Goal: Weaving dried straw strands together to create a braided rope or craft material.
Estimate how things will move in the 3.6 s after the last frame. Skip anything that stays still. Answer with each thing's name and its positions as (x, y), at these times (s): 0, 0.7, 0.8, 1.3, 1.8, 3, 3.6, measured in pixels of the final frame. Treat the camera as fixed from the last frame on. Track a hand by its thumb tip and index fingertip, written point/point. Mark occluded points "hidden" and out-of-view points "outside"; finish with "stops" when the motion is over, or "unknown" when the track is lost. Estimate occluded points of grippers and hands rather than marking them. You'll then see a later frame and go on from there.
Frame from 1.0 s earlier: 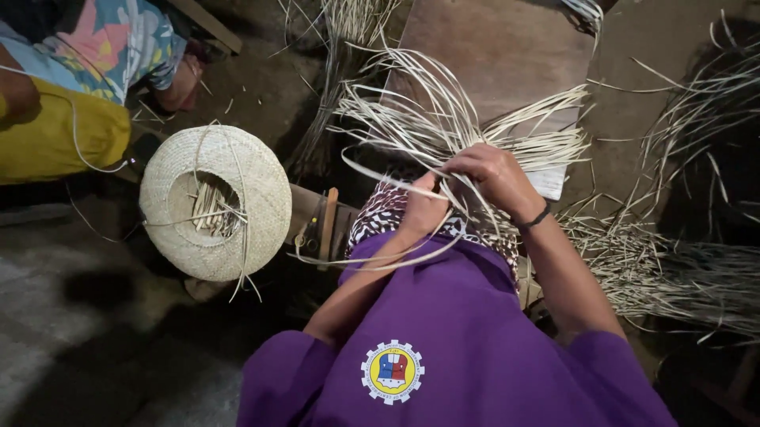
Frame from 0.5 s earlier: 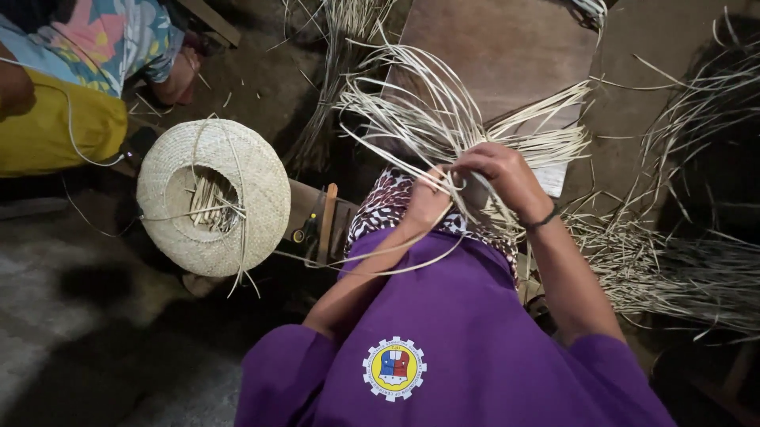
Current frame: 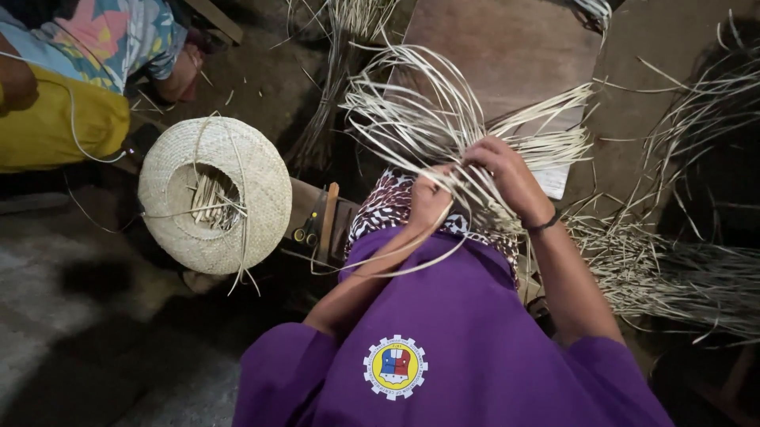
left hand: (456, 176)/(461, 172) (467, 181)/(468, 185) (465, 183)/(467, 183) (470, 189)/(469, 181) (466, 187)/(468, 166) (366, 88)/(363, 90) (408, 156)/(389, 123)
right hand: (467, 175)/(460, 167) (471, 183)/(470, 176) (474, 186)/(470, 182) (471, 173)/(473, 168) (453, 217)/(468, 174) (526, 250)/(512, 242) (578, 199)/(613, 185)

